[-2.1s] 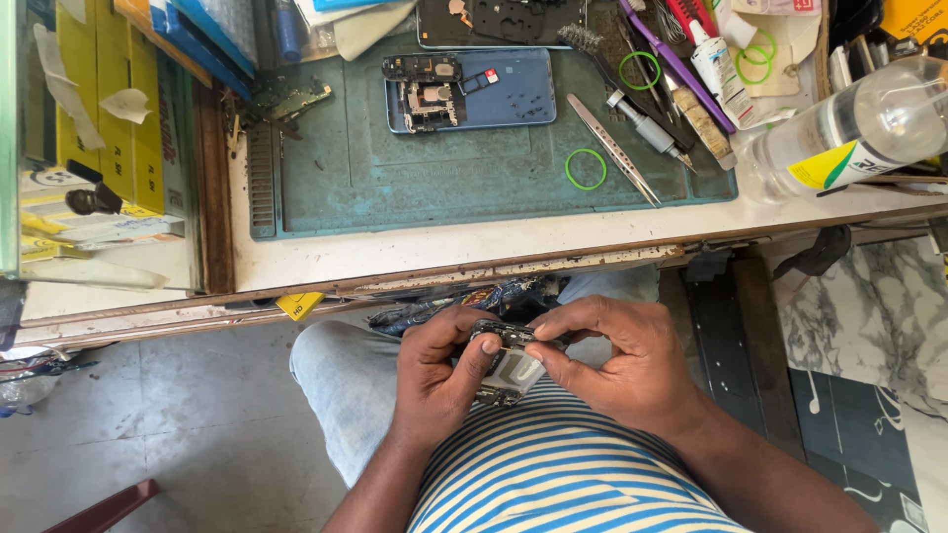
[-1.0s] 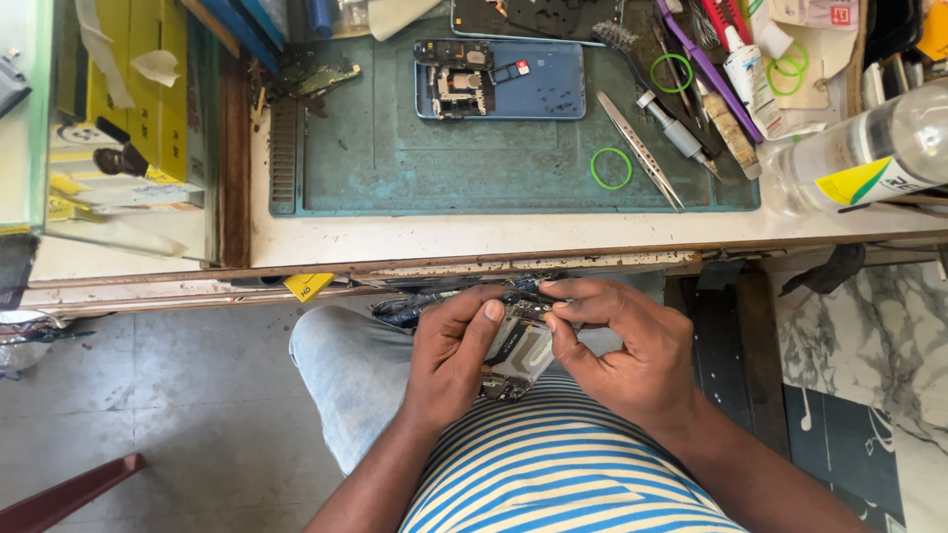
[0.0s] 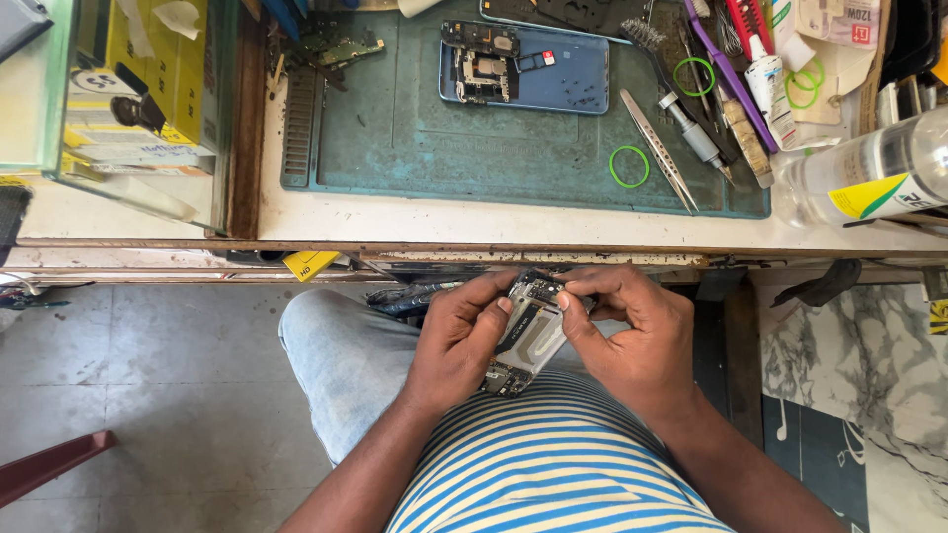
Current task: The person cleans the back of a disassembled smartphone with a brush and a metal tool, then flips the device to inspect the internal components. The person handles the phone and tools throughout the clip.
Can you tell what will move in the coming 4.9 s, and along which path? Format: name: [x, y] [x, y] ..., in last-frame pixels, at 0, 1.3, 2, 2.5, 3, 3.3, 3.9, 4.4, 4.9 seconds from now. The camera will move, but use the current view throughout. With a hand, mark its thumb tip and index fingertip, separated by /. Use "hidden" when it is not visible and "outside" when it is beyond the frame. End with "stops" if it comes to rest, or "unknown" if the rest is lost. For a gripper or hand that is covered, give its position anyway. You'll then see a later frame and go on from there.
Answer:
left hand: [505, 302]/[530, 280] [537, 311]/[540, 284] [536, 305]/[538, 289] [534, 304]/[537, 282] [534, 316]/[538, 299] [529, 322]/[535, 307] [531, 321]/[536, 307] [533, 318]/[537, 295] [538, 317]/[541, 296]
right hand: [563, 302]/[572, 288] [561, 299]/[571, 279] [560, 309]/[566, 278] [560, 302]/[557, 282] [562, 317]/[567, 295] [559, 334]/[567, 306] [553, 331]/[563, 308] [560, 319]/[566, 296] [560, 316]/[567, 294]

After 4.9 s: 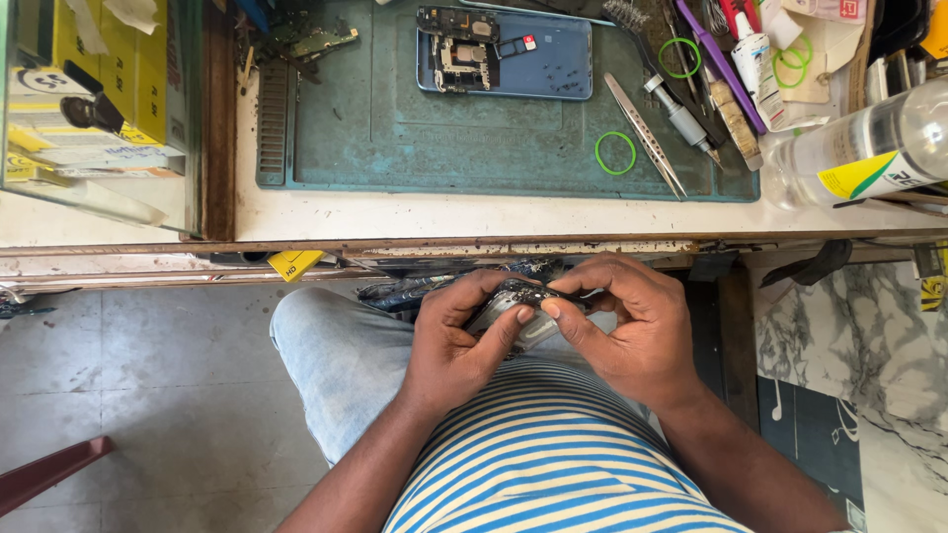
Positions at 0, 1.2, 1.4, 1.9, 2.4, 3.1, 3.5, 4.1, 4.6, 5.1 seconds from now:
left hand: [528, 312]/[530, 290] [528, 314]/[531, 285] [529, 310]/[530, 286] [530, 304]/[530, 287] [526, 304]/[526, 295] [527, 307]/[528, 275] [528, 300]/[529, 286] [527, 297]/[529, 285] [522, 296]/[525, 282] [524, 303]/[521, 260]
right hand: [549, 310]/[556, 287] [552, 303]/[558, 283] [551, 305]/[557, 285] [550, 301]/[557, 283] [547, 305]/[552, 285] [550, 294]/[555, 273] [549, 293]/[552, 274] [545, 293]/[548, 277] [541, 293]/[544, 277] [553, 283]/[553, 265]

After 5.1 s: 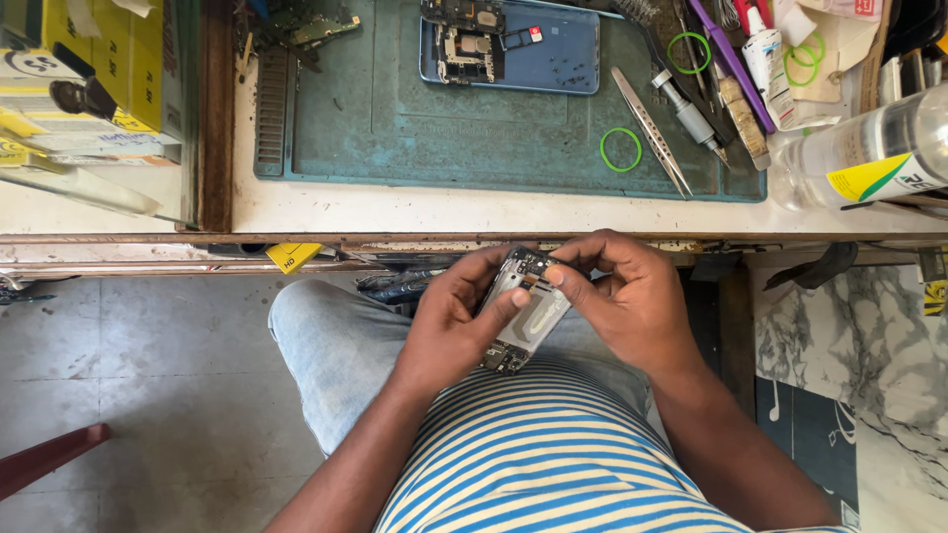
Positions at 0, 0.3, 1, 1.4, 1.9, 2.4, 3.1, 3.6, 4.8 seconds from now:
disassembled smartphone chassis: [523, 311] [520, 314] [515, 325] [502, 310] [504, 318] [476, 347] [475, 354] [478, 349] [470, 286]
left hand: [526, 296]/[525, 253] [506, 281]/[512, 257] [531, 297]/[520, 287] [473, 322]/[473, 285] [473, 297]/[482, 296] [492, 300]/[467, 317] [493, 302]/[481, 307] [482, 292]/[489, 292] [395, 251]/[399, 214]
right hand: [556, 277]/[556, 259] [566, 274]/[565, 259] [548, 301]/[539, 288] [578, 281]/[573, 264] [573, 288]/[571, 270] [538, 315]/[537, 291] [534, 308]/[532, 291] [535, 311]/[527, 299] [563, 298]/[549, 273]

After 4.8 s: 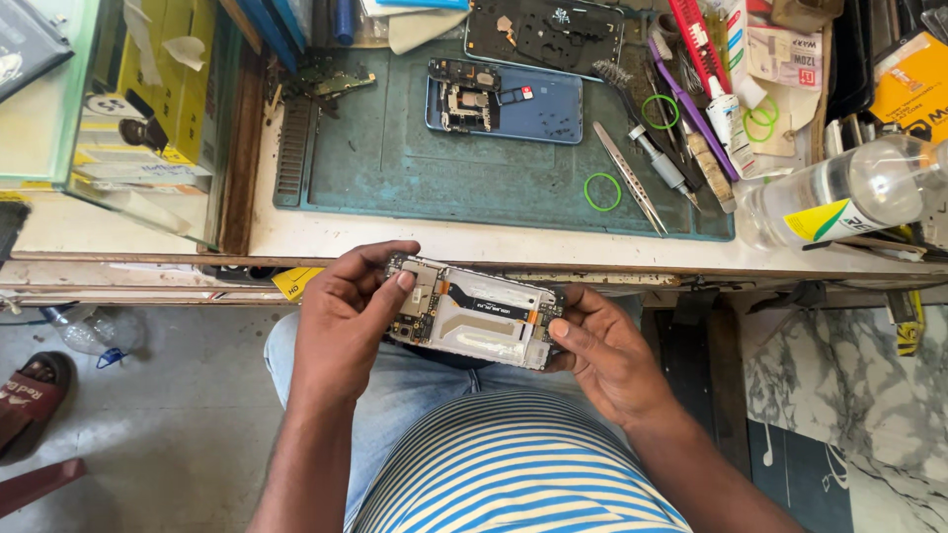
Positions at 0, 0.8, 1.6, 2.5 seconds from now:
disassembled smartphone chassis: [476, 312] [483, 276] [476, 274] [487, 258]
left hand: [409, 279]/[414, 247] [472, 306]/[465, 274] [461, 295]/[444, 246] [468, 301]/[426, 221]
right hand: [560, 325]/[547, 302] [552, 322]/[544, 294] [544, 329]/[528, 315] [554, 345]/[544, 321]

